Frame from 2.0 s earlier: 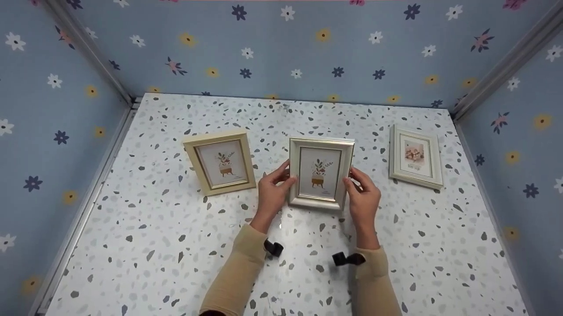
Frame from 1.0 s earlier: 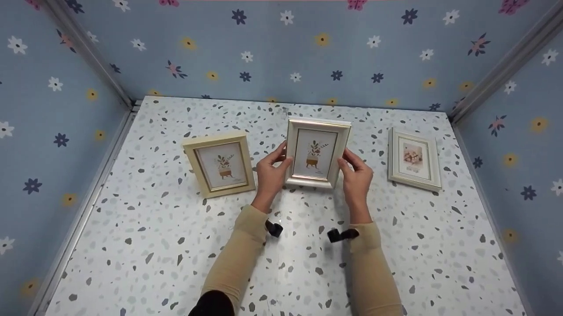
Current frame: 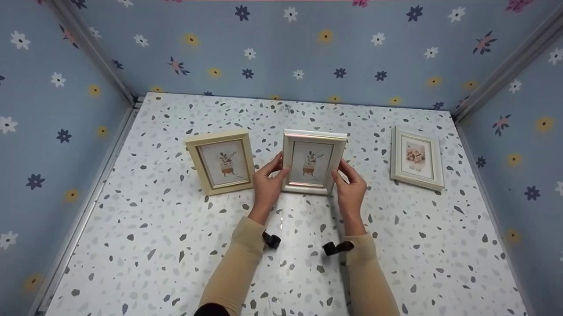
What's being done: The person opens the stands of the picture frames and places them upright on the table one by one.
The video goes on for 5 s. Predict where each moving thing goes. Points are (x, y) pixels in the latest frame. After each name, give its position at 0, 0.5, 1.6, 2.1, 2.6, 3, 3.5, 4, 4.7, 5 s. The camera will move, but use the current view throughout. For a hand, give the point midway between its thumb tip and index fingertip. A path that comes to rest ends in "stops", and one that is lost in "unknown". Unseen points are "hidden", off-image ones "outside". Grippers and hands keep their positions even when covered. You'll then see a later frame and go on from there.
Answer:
left hand: (279, 156) (277, 157) (311, 178) (323, 182) (327, 185) (327, 186) (329, 187) (327, 186) (330, 184) (340, 182)
right hand: (330, 160) (332, 161) (374, 180) (420, 176) (440, 169) (437, 165) (436, 167) (436, 169) (439, 169) (432, 171)

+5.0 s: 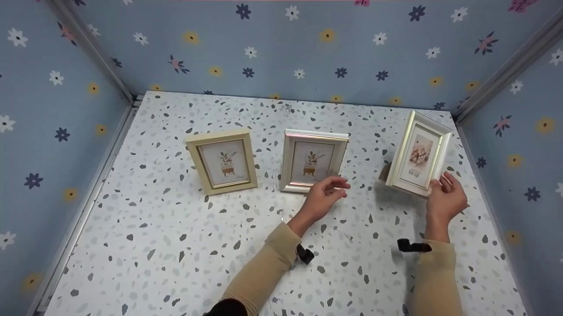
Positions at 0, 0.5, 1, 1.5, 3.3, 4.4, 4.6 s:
white picture frame with pink flower print: (420, 154) (414, 158) (409, 163) (407, 169) (421, 197) (410, 198) (407, 191)
left hand: (341, 182) (355, 181) (362, 184) (363, 190) (353, 183) (351, 182) (355, 185)
right hand: (432, 172) (418, 177) (404, 182) (402, 183) unknown

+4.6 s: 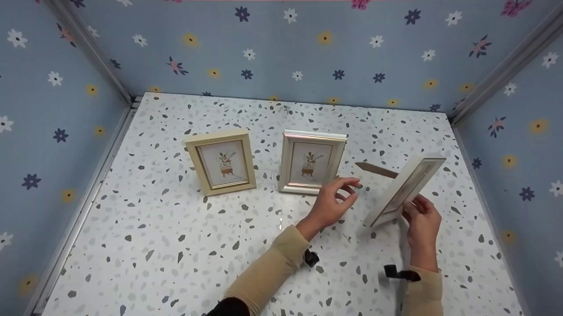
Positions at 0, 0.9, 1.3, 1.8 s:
white picture frame with pink flower print: (405, 191) (399, 174) stops
left hand: (353, 185) (359, 183) (361, 176) (363, 174)

